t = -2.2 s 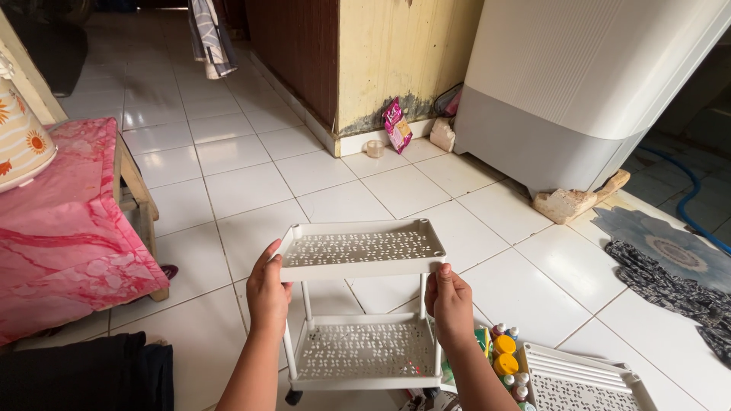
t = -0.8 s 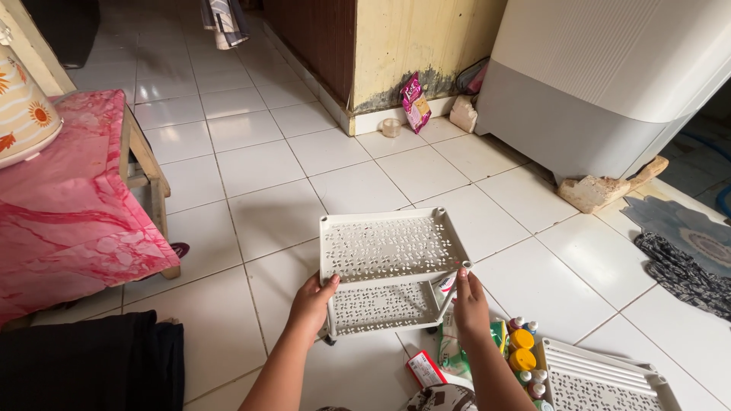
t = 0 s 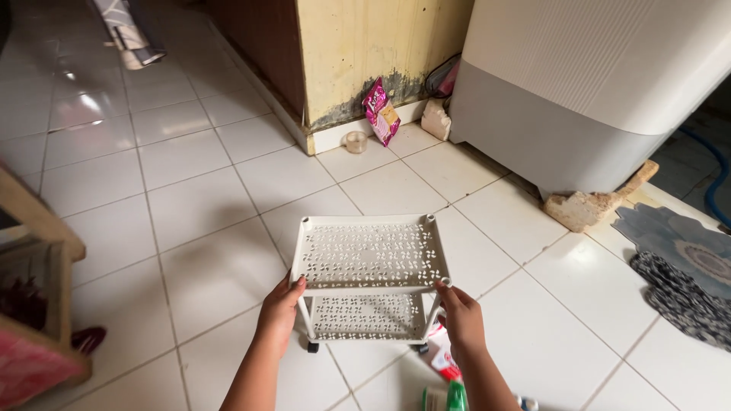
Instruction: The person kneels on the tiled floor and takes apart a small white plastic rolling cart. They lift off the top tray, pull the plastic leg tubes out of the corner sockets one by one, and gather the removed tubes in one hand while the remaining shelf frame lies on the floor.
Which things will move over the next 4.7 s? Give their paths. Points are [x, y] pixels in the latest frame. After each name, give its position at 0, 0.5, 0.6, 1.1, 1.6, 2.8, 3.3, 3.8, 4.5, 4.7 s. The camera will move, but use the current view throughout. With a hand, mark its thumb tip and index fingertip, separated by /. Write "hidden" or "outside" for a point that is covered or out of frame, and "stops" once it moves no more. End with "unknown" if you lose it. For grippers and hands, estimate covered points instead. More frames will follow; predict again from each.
white perforated plastic tray: [369, 255] [362, 281] [360, 283] [357, 258] [361, 259] [363, 253] [371, 251] stops
white perforated tray with wheels: [368, 316] [357, 346] [354, 348] [351, 328] [350, 326] [392, 346] [400, 342] stops
white plastic tube: hidden hidden hidden hidden hidden hidden [303, 300] [303, 303] [304, 303] [309, 320]
white plastic tube: [306, 319] [289, 343] [286, 347] [284, 328] [292, 327] [358, 352] [364, 343] stops
white plastic tube: [432, 316] [426, 348] [424, 350] [419, 332] [418, 330] [444, 283] stops
left hand: [303, 278]/[302, 271] [283, 308]/[283, 297] [279, 311]/[280, 299] [279, 284]/[280, 271] [295, 285]/[291, 262] [350, 294]/[344, 289] [363, 302]/[360, 296] [366, 299]/[364, 294] [372, 291]/[373, 291] [370, 292]/[365, 292]
right hand: [442, 285]/[438, 289] [442, 321]/[429, 319] [439, 322]/[428, 320] [435, 290]/[422, 295] [434, 282]/[422, 288] [345, 307]/[333, 318] [354, 309]/[340, 312] [352, 313]/[343, 315] stops

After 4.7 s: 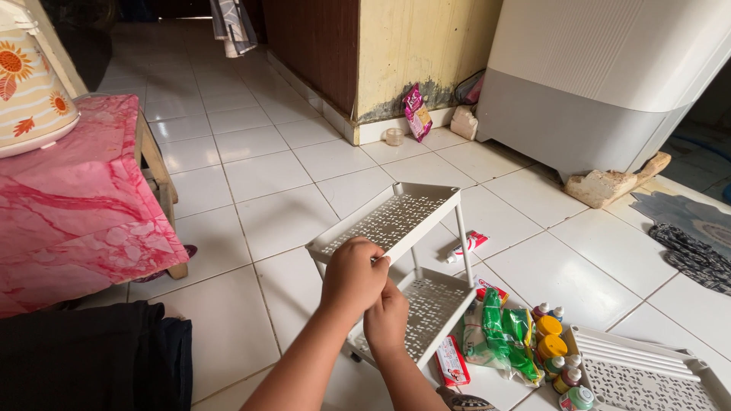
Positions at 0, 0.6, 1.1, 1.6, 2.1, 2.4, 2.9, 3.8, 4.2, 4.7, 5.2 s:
white perforated plastic tray: [386, 223] [386, 224] [395, 229] [381, 219] [376, 225] [390, 219] [380, 222] [352, 252] [360, 238] stops
white perforated tray with wheels: [419, 311] [421, 318] [432, 333] [418, 320] [381, 324] [381, 299] [374, 293] [354, 332] [367, 317] [369, 346] [370, 342]
white plastic tube: [327, 287] [341, 327] [343, 322] [339, 323] [323, 289] [341, 290] [365, 319] [404, 348] [429, 317] [435, 301] [431, 301]
white plastic tube: [385, 311] [370, 313] [370, 320] [374, 324] [410, 316] [419, 303] [433, 290] hidden hidden [420, 285] [420, 282]
white plastic tube: [464, 245] [466, 253] [481, 262] [474, 258] [440, 234] hidden hidden [311, 226] [308, 245] [303, 267] [303, 268]
white plastic tube: [415, 260] [420, 262] [435, 266] [422, 251] [377, 241] [360, 236] [326, 228] [278, 291] [285, 300] [277, 282] [272, 290]
left hand: [386, 255]/[381, 257] [391, 254]/[373, 257] [392, 255]/[374, 258] [386, 245]/[367, 254] [397, 264]/[397, 257] [318, 248]/[315, 231] [369, 297]/[371, 298] [383, 280]/[375, 278] [414, 289]/[397, 269] [396, 257]/[393, 248] [388, 257]/[388, 251]
right hand: [369, 282]/[362, 288] [350, 286]/[346, 280] [352, 286]/[347, 284] [353, 299]/[364, 311] [399, 284]/[399, 280] [416, 285]/[416, 280] [435, 290]/[444, 261] [412, 324]/[393, 323] [432, 285]/[423, 291] [435, 258]/[427, 271] [428, 259]/[425, 281]

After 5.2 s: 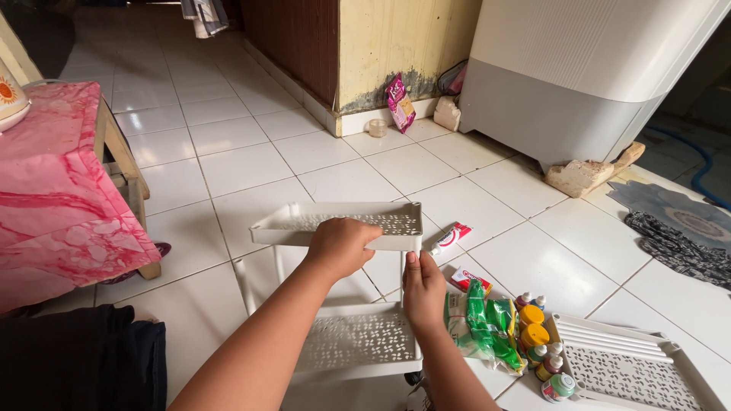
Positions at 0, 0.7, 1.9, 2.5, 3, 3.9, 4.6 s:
white perforated plastic tray: [340, 226] [339, 230] [349, 224] [394, 217] [369, 216] [624, 331] [614, 346]
white perforated tray with wheels: [352, 341] [348, 347] [354, 337] [347, 337] [342, 314] stops
white plastic tube: [415, 297] [422, 303] [423, 305] [421, 305] [423, 311] [436, 306] [436, 306]
white plastic tube: [403, 277] [384, 298] [401, 282] [399, 279] [396, 272] [410, 245] [410, 245]
white plastic tube: [279, 266] [259, 295] [282, 273] [273, 260] [281, 251] [304, 227] [304, 227]
white plastic tube: [246, 290] [250, 299] [262, 285] [247, 304] [265, 307] [276, 287] [276, 287]
left hand: [370, 252]/[369, 246] [386, 252]/[387, 255] [386, 249]/[394, 251] [397, 240]/[420, 233] [398, 245]/[413, 251] [449, 306]/[450, 258] [381, 334]/[371, 302]
right hand: [411, 252]/[408, 276] [423, 263]/[418, 277] [426, 265]/[419, 280] [417, 273]/[415, 289] [432, 284]/[415, 284] [640, 387]/[628, 388] [503, 327]/[499, 322]

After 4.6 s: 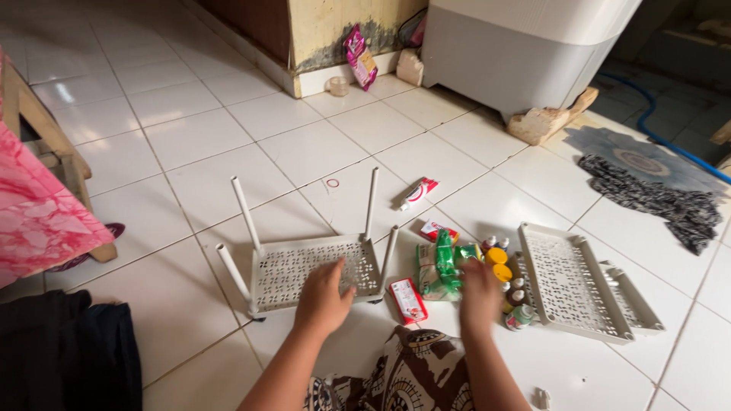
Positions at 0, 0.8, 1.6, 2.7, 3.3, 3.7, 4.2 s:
white perforated tray with wheels: [314, 272] [317, 255] [318, 253] [315, 257] stops
white plastic tube: [388, 260] [367, 231] [351, 224] [350, 229] [353, 239] [355, 241] [361, 234]
left hand: [354, 288]/[342, 258] [325, 291]/[341, 272] [326, 287]/[340, 268] [322, 286]/[336, 270] [323, 287]/[337, 277] stops
right hand: [470, 269]/[467, 265] [375, 239]/[370, 257] [377, 239]/[376, 258] [379, 245]/[374, 258] [373, 270]/[372, 275] [364, 258]/[366, 270] [361, 261]/[364, 274]

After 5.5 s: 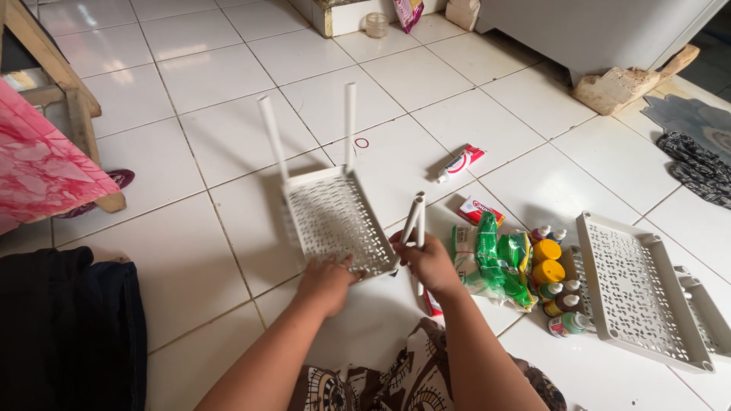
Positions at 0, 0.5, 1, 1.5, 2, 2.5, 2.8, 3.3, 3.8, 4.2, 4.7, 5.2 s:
white perforated tray with wheels: [338, 224] [338, 229] [353, 232] [363, 225] [355, 214] [350, 224] [348, 220] [350, 225] [354, 222] [361, 213] stops
white plastic tube: [420, 242] [394, 248] [399, 255] [430, 239] [465, 234] [457, 233] [447, 233] [429, 239] [416, 249] [437, 249] [418, 246] [440, 245]
white plastic tube: [408, 228] [387, 235] [381, 245] [413, 230] [449, 229] [438, 227] [431, 224] [422, 219] [410, 226] [441, 233] [416, 222] [438, 228]
white plastic tube: [349, 127] [375, 132] [415, 144] [424, 140] [413, 140] [407, 142] [398, 134] [404, 138] [432, 146] [445, 148] [473, 157] [456, 163]
white plastic tube: [275, 139] [300, 131] [339, 129] [349, 117] [357, 100] [337, 112] [326, 108] [332, 115] [364, 116] [385, 106] [400, 127] [397, 117]
left hand: [337, 282]/[365, 277] [348, 281]/[369, 252] [362, 278]/[372, 261] [336, 239]/[287, 212] [343, 240]/[326, 243] [317, 240]/[324, 252] [312, 243]/[325, 257] [307, 245]/[316, 244] [314, 234]/[287, 247] [369, 252]/[370, 254] [347, 249]/[351, 258] [358, 252]/[353, 250]
right hand: [398, 246]/[393, 242] [372, 244]/[366, 251] [370, 261]/[366, 261] [406, 239]/[416, 246] [462, 206]/[452, 229] [432, 216]/[447, 241] [421, 222]/[426, 239] [405, 238]/[414, 248] [390, 251]/[401, 259] [421, 224]/[416, 242] [388, 237]/[405, 250] [421, 219]/[424, 246]

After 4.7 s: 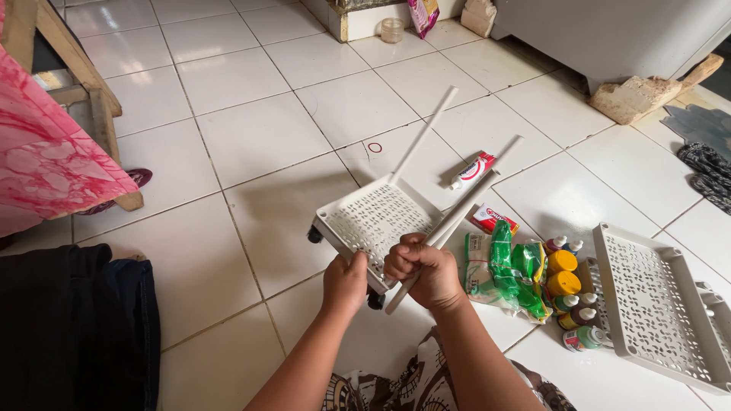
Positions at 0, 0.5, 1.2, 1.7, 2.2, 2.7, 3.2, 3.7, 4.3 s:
white perforated tray with wheels: [379, 226] [378, 223] [367, 234] [347, 242] [343, 245] [346, 231] [349, 236] [366, 240] [358, 224]
white plastic tube: [434, 253] [457, 253] [500, 247] [489, 254] [455, 249] [434, 249] [444, 250] [427, 259] [441, 247]
white plastic tube: [442, 231] [462, 236] [503, 231] [493, 239] [454, 237] [433, 240] [440, 239] [423, 247] [441, 233]
white plastic tube: [493, 166] [476, 171] [475, 186] [444, 208] [434, 224] [432, 227] [440, 227] [420, 232] [449, 218]
white plastic tube: [423, 135] [420, 125] [419, 142] [399, 154] [402, 158] [457, 179] [472, 206] [494, 224] [481, 214]
left hand: [361, 254]/[365, 264] [373, 258]/[366, 255] [331, 253]/[329, 255] [295, 265]/[286, 257] [364, 284]/[368, 260] [335, 256]/[321, 246] [373, 259]/[353, 260] [362, 259]/[366, 267] [371, 244]/[362, 251]
right hand: [405, 243]/[421, 257] [437, 226]/[440, 253] [486, 225]/[487, 248] [470, 240]/[464, 228] [432, 243]/[433, 226] [417, 226]/[414, 245] [444, 219]/[428, 249] [420, 231]/[406, 259] [447, 221]/[431, 253]

